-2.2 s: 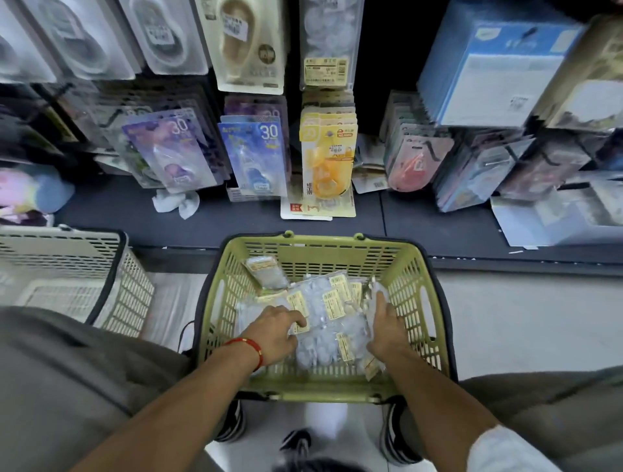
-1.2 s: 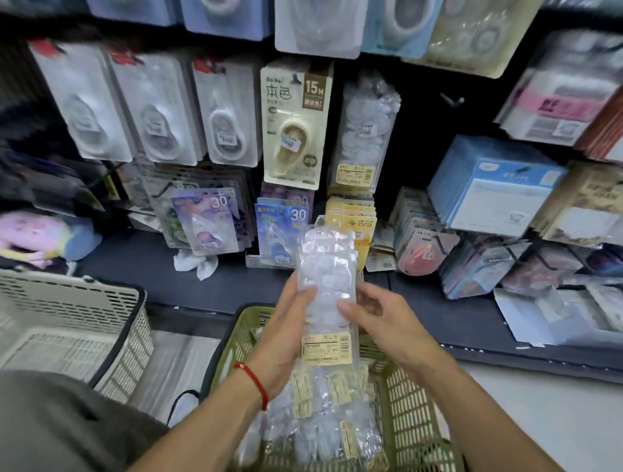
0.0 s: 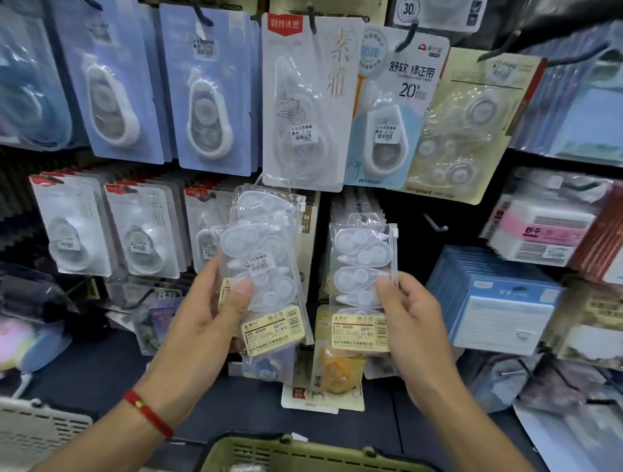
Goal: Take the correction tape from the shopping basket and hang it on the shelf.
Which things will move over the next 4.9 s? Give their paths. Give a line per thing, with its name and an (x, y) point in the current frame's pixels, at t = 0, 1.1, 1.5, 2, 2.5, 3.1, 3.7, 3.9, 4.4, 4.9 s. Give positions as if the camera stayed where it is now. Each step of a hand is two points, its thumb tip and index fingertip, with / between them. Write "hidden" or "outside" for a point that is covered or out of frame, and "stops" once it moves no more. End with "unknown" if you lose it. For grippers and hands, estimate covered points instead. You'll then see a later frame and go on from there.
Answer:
clear correction tape pack: (261, 277) (280, 275) (273, 278) (287, 289) (288, 293) (289, 295) (384, 290) (433, 284) (439, 295) (413, 263)
clear correction tape pack: hidden (348, 275) (367, 284) (354, 259) hidden hidden hidden hidden hidden hidden
clear correction tape pack: hidden hidden hidden hidden (357, 285) (349, 261) stops
left hand: (248, 283)/(247, 249) (267, 303)/(266, 282) (257, 303)/(252, 274) (275, 317)/(266, 282) (288, 328)/(272, 286) (282, 326)/(271, 290) (312, 346)/(337, 299) (342, 333)/(372, 287) (329, 331)/(362, 283) (323, 322)/(362, 270)
right hand: (381, 270)/(369, 293) (360, 304)/(357, 300) (389, 304)/(380, 309) (354, 314)/(351, 303) (370, 299)/(366, 301) (367, 307)/(386, 280) (403, 290)/(395, 310) (456, 287)/(453, 313) (467, 300)/(474, 329) (432, 270)/(427, 286)

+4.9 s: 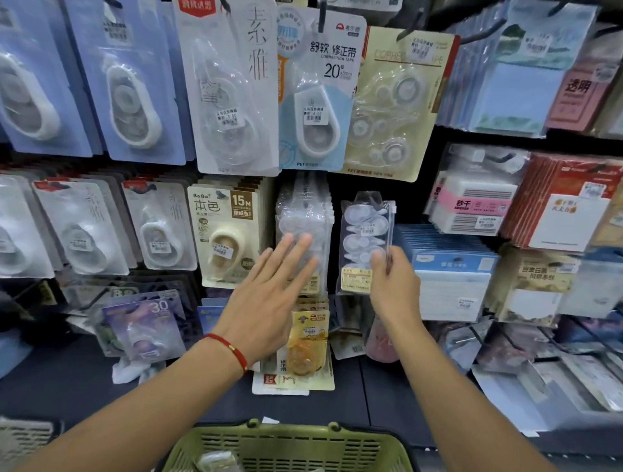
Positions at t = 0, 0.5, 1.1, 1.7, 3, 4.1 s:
clear correction tape pack: (365, 243) (357, 227) stops
clear correction tape pack: hidden hidden hidden hidden outside (293, 322)
clear correction tape pack: hidden hidden outside outside outside (217, 314)
left hand: (276, 306)/(310, 252) (265, 371)/(287, 353) outside outside outside (255, 318)/(249, 312)
right hand: (379, 248)/(375, 264) (362, 323)/(357, 315) outside outside outside (298, 304)/(293, 318)

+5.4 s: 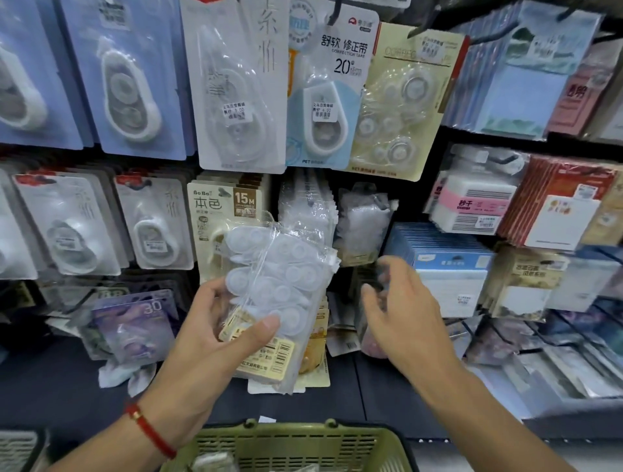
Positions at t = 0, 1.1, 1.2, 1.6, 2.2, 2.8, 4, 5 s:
clear correction tape pack: (282, 302) (387, 270) (388, 271) (387, 271) (363, 234) hidden hidden hidden
clear correction tape pack: hidden (282, 305) (283, 307) (282, 306) (286, 311) (362, 290) (367, 246) hidden
clear correction tape pack: hidden hidden hidden hidden hidden (281, 295) (304, 301) (369, 252)
clear correction tape pack: (245, 263) (241, 259) (242, 260) (241, 261) (247, 263) (241, 262) (262, 266) (278, 292)
left hand: (278, 328)/(253, 279) (267, 315)/(247, 282) (269, 314)/(248, 282) (265, 314)/(247, 285) (272, 319)/(252, 284) (262, 307)/(250, 282) (278, 319)/(264, 289) (266, 316)/(269, 296)
right hand: (363, 283)/(373, 264) (403, 255)/(389, 256) (403, 253)/(389, 246) (404, 254)/(390, 253) (358, 283)/(358, 280) (380, 268)/(368, 269) (317, 303)/(315, 310) (401, 264)/(404, 243)

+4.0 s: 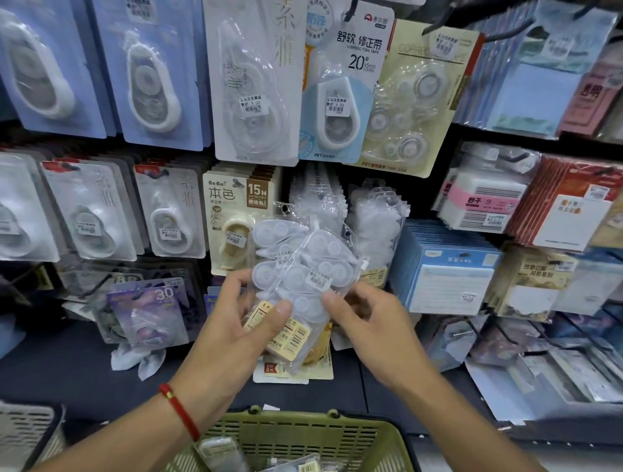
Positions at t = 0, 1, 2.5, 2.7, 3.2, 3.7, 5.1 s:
clear correction tape pack: (311, 290) (377, 246) hidden hidden hidden hidden hidden
clear correction tape pack: (273, 255) (287, 281) (380, 251) (376, 231) (365, 209) (359, 214) (359, 214)
left hand: (286, 305)/(274, 277) (275, 303)/(279, 284) (339, 297)/(345, 263) (298, 293)/(321, 250) (286, 297)/(314, 242) (251, 381)/(280, 357) outside
right hand: (325, 291)/(322, 300) (408, 258)/(412, 238) (403, 264)/(417, 248) (359, 282)/(362, 248) (366, 256)/(358, 214) (366, 343)/(362, 335) outside

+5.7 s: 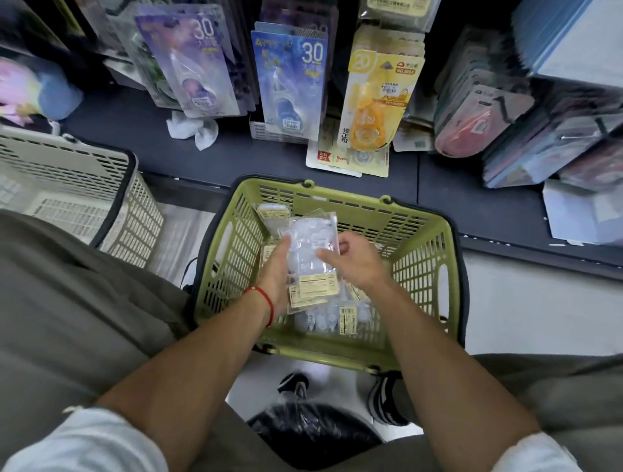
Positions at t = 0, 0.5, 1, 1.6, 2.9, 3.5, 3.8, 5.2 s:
clear correction tape pack: hidden (325, 298) (393, 227) (438, 12) outside outside outside hidden
clear correction tape pack: (311, 261) (280, 266) (306, 245) (341, 53) outside outside outside hidden
left hand: (295, 241)/(304, 256) (274, 264)/(255, 249) (291, 221)/(306, 230) (390, 18)/outside outside outside outside outside
right hand: (315, 250)/(323, 250) (337, 322)/(336, 291) (405, 237)/(393, 221) (412, 74)/(421, 57) outside outside/(402, 20) outside outside

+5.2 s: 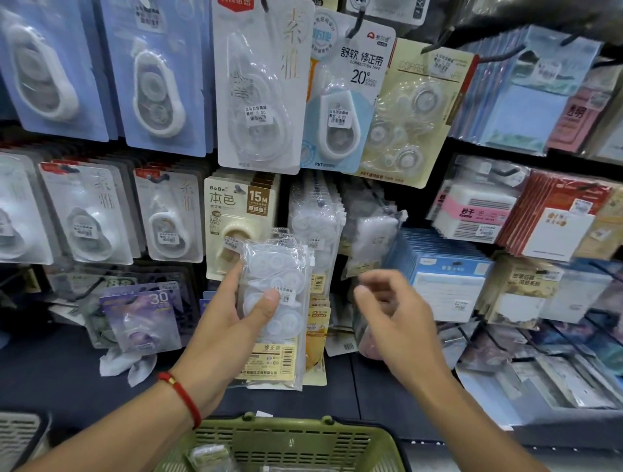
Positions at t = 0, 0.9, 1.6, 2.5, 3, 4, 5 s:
clear correction tape pack: (274, 309) (392, 269) (372, 235) hidden hidden hidden hidden
clear correction tape pack: hidden (280, 312) (299, 308) (388, 273) (373, 237) hidden hidden
clear correction tape pack: hidden hidden hidden (283, 301) (311, 308) (368, 262) (368, 262)
left hand: (276, 292)/(264, 255) (268, 311)/(277, 270) (290, 309)/(273, 268) (277, 316)/(267, 266) (296, 320)/(290, 267) (331, 315)/(340, 269) (265, 376)/(292, 355)
right hand: (356, 289)/(358, 279) (401, 263)/(394, 265) (312, 320)/(316, 321) (400, 268)/(387, 273) (333, 302)/(331, 296) (403, 276)/(417, 247) (368, 315)/(364, 308)

